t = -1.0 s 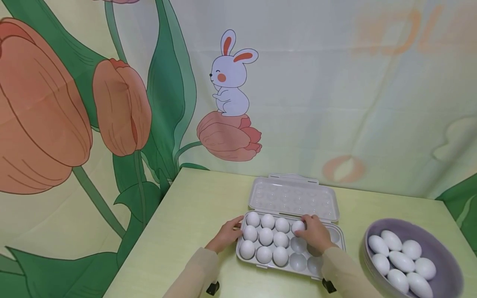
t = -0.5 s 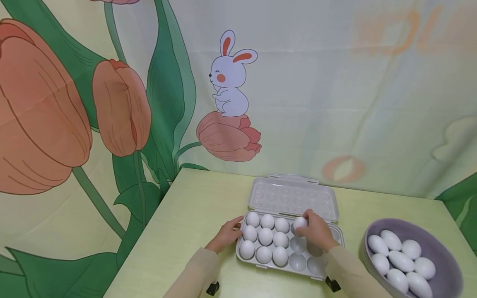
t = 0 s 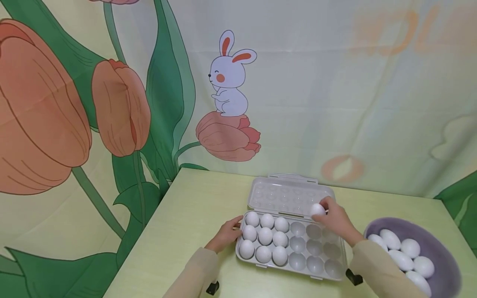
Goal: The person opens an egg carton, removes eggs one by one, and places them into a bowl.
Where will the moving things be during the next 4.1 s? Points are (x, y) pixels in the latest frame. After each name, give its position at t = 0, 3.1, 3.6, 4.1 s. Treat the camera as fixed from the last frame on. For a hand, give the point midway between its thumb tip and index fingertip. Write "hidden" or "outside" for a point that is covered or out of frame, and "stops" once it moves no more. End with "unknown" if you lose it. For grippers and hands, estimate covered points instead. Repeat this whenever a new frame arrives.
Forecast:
white egg: (318, 210) (423, 274) (422, 275) (427, 279)
right hand: (303, 205) (397, 259) (396, 258) unknown

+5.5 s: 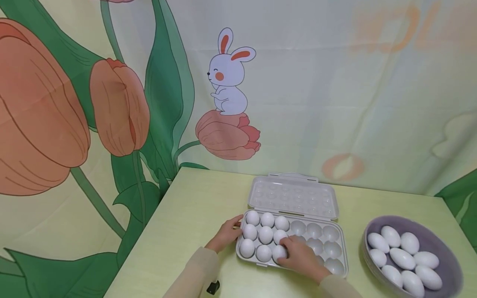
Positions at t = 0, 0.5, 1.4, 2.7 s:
white egg: (279, 253) (279, 253) (292, 237) (378, 236)
right hand: (269, 241) (268, 243) (280, 228) (354, 224)

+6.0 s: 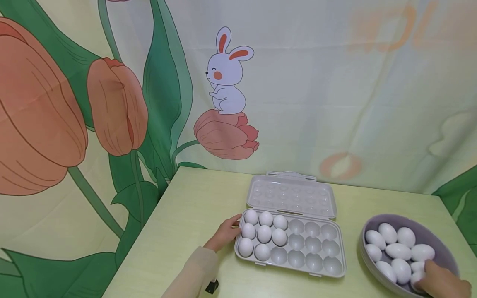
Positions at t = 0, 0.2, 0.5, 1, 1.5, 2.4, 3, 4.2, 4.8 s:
white egg: (279, 237) (279, 237) (279, 237) (279, 237) (279, 237) (279, 237) (278, 236) (278, 235) (288, 227)

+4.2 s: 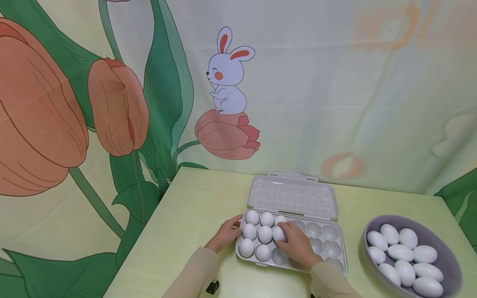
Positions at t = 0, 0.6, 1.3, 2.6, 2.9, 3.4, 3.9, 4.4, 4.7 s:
white egg: (279, 235) (289, 228) (322, 222) (381, 234) (387, 240) (389, 246) (390, 250) (391, 253) (390, 253)
right hand: (268, 224) (276, 218) (306, 213) (357, 223) (364, 228) (367, 234) (369, 235) (369, 238) (367, 240)

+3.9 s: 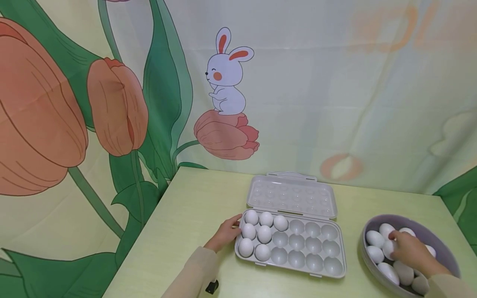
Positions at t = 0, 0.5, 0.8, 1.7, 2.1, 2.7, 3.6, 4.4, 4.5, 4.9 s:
right hand: (368, 235) (367, 238) (366, 239) (364, 235) (347, 218) (301, 210) (271, 214) stops

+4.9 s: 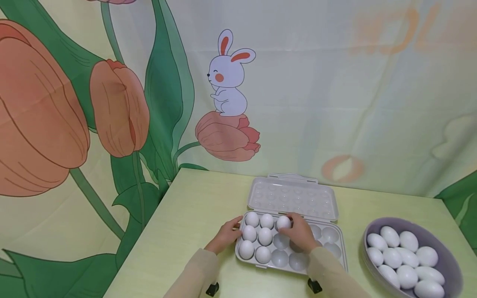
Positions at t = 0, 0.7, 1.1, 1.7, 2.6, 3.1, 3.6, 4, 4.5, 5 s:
white egg: (283, 223) (292, 231) (305, 231) (342, 216) (396, 227) (401, 233) (403, 236) stops
right hand: (272, 216) (279, 222) (291, 222) (322, 209) (371, 217) (375, 224) (378, 226) (378, 223) (381, 219) (379, 210)

